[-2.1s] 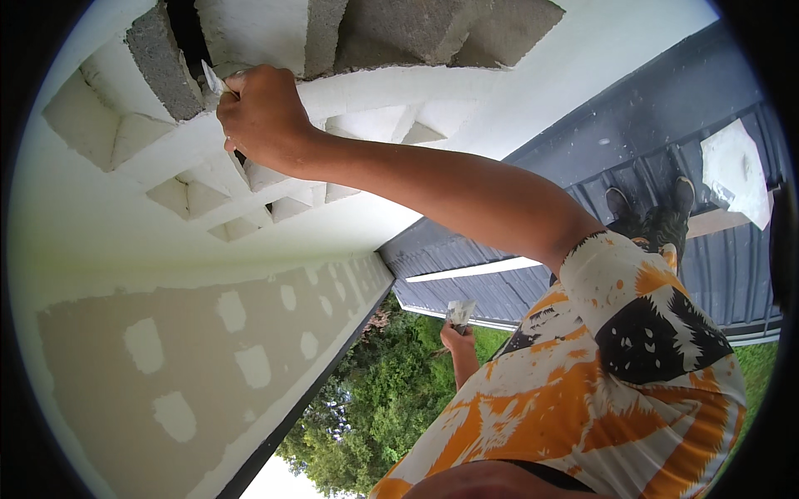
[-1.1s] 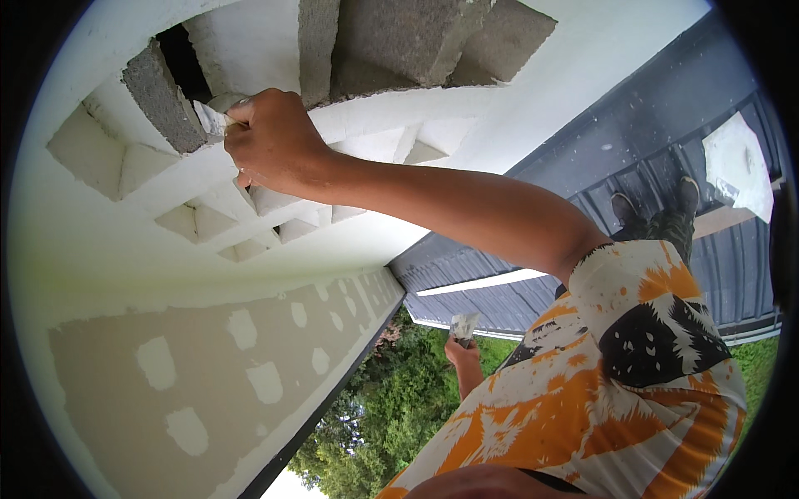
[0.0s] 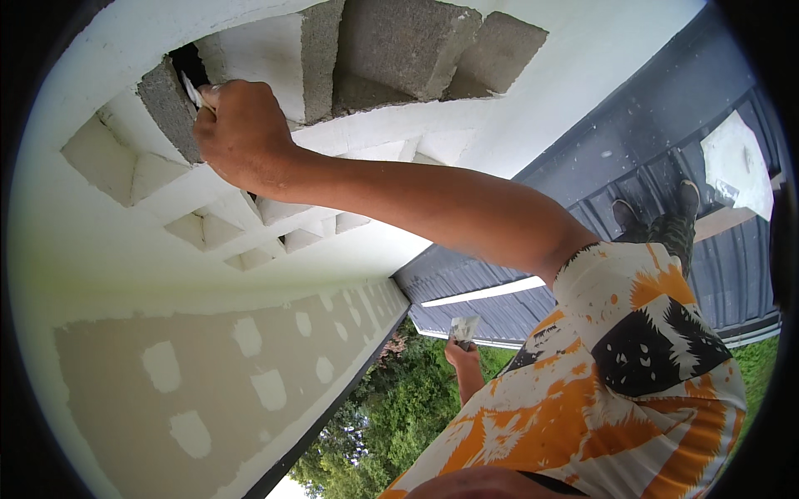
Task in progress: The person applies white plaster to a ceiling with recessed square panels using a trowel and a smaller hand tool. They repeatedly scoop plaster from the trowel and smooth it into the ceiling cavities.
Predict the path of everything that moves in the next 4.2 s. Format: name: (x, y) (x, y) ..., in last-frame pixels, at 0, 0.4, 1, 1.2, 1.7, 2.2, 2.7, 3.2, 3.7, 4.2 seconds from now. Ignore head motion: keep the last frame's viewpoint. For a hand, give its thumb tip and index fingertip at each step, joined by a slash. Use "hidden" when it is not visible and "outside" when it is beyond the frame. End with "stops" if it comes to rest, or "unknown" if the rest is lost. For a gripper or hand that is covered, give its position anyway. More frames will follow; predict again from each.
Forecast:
narrow putty knife with wooden handle: (197, 96) (192, 96) (226, 109) (202, 102) (214, 112) (183, 85) (210, 132) (229, 96) (377, 202) (386, 248)
wide metal plastering trowel: (463, 331) (462, 326) (469, 327) (469, 325) (465, 323) (460, 320) (465, 317) (457, 287) (415, 236) (395, 249)
left hand: (452, 337)/(455, 332) (454, 335)/(456, 331) (458, 334)/(461, 329) (458, 334)/(460, 329) (453, 329)/(456, 326) (452, 328)/(454, 323) (454, 325)/(458, 321) (451, 297)/(453, 291) (393, 249)/(394, 230) (369, 250)/(370, 237)
right hand: (211, 129)/(221, 135) (214, 125)/(208, 117) (236, 134)/(228, 112) (224, 130)/(214, 106) (227, 125)/(240, 138) (201, 121)/(204, 128) (227, 149)/(220, 137) (234, 123)/(220, 86) (395, 206)/(364, 193) (421, 248)/(389, 254)

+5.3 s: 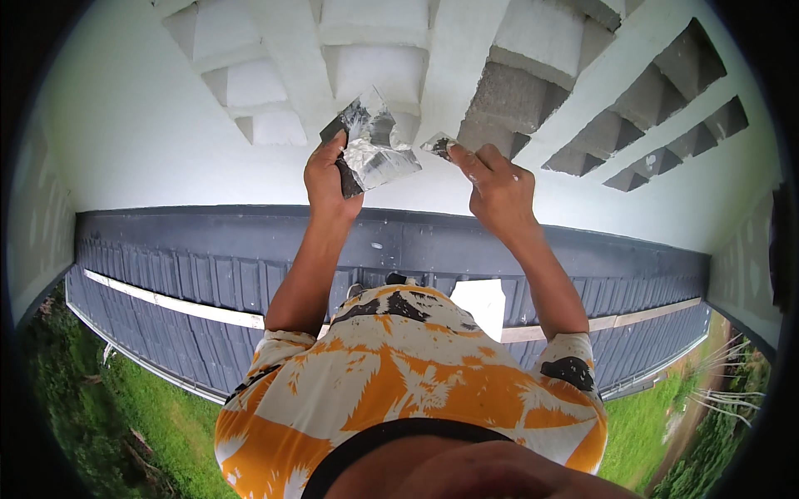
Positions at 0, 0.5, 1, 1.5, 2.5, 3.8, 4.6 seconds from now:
narrow putty knife with wooden handle: (444, 147) (438, 140) (438, 180) (430, 159) (540, 85) (563, 22) (587, 32)
wide metal plastering trowel: (368, 145) (378, 139) (369, 118) (371, 134) (275, 148) (211, 188) (210, 191)
left hand: (334, 133)/(347, 125) (345, 126)/(354, 114) (333, 110)/(343, 95) (335, 127)/(347, 115) (246, 140)/(251, 129) (196, 178)/(202, 170) (196, 183)/(203, 175)
right hand: (475, 176)/(448, 148) (474, 169)/(445, 153) (455, 183)/(454, 187) (458, 175)/(444, 148) (529, 98)/(524, 85) (547, 24)/(546, 17) (567, 27)/(555, 33)

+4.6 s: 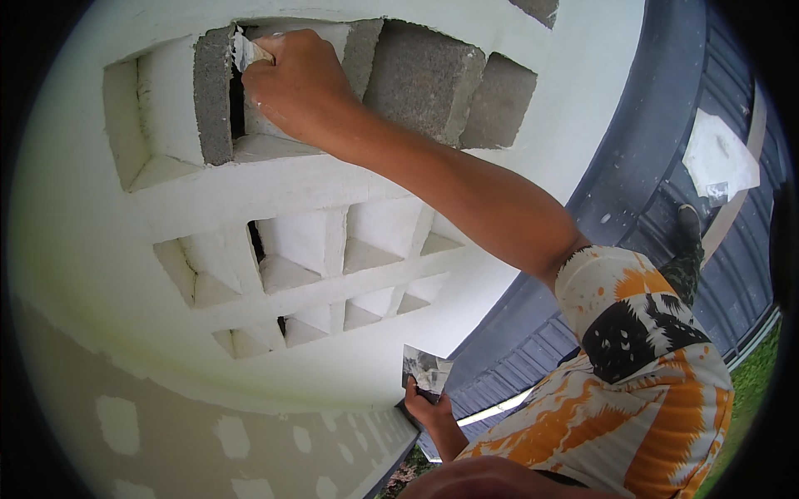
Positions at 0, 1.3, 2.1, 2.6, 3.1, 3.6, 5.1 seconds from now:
narrow putty knife with wooden handle: (250, 51) (245, 50) (248, 70) (239, 61) (249, 107) (289, 89) (292, 3)
wide metal plastering trowel: (424, 373) (422, 365) (423, 368) (422, 365) (423, 368) (427, 357) (456, 347)
left hand: (410, 379)/(411, 369) (406, 372)/(408, 367) (406, 374)/(408, 370) (406, 372)/(408, 367) (407, 371)/(409, 366) (411, 360)/(413, 355) (441, 354)/(446, 344)
right hand: (256, 80)/(274, 92) (250, 81)/(245, 87) (251, 104)/(252, 84) (251, 98)/(252, 73) (260, 77)/(263, 92) (308, 94)/(303, 97) (314, 21)/(325, 23)

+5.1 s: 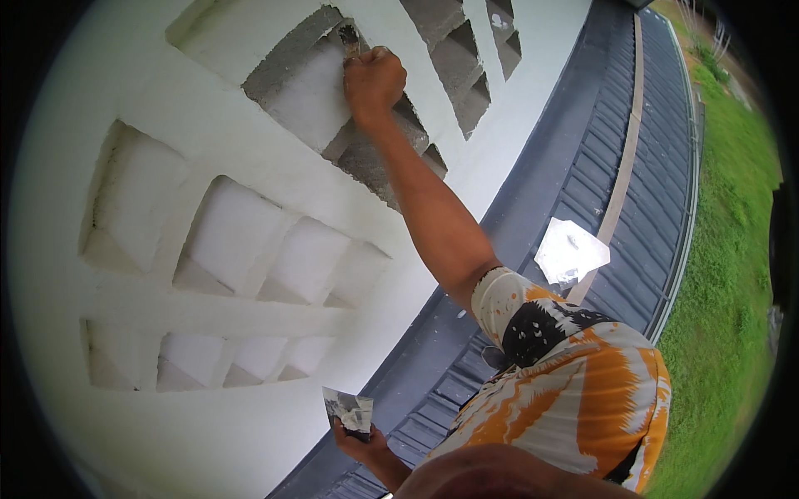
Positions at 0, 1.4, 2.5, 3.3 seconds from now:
narrow putty knife with wooden handle: (352, 44) (346, 30) (419, 237) (394, 238)
wide metal plastering trowel: (348, 413) (373, 334) (329, 282) (348, 284)
left hand: (332, 421)/(336, 412) (351, 335)/(367, 334) (307, 307)/(304, 292) (336, 304)/(329, 290)
right hand: (352, 65)/(358, 71) (365, 22)/(370, 19) (427, 231)/(432, 225) (404, 232)/(399, 226)

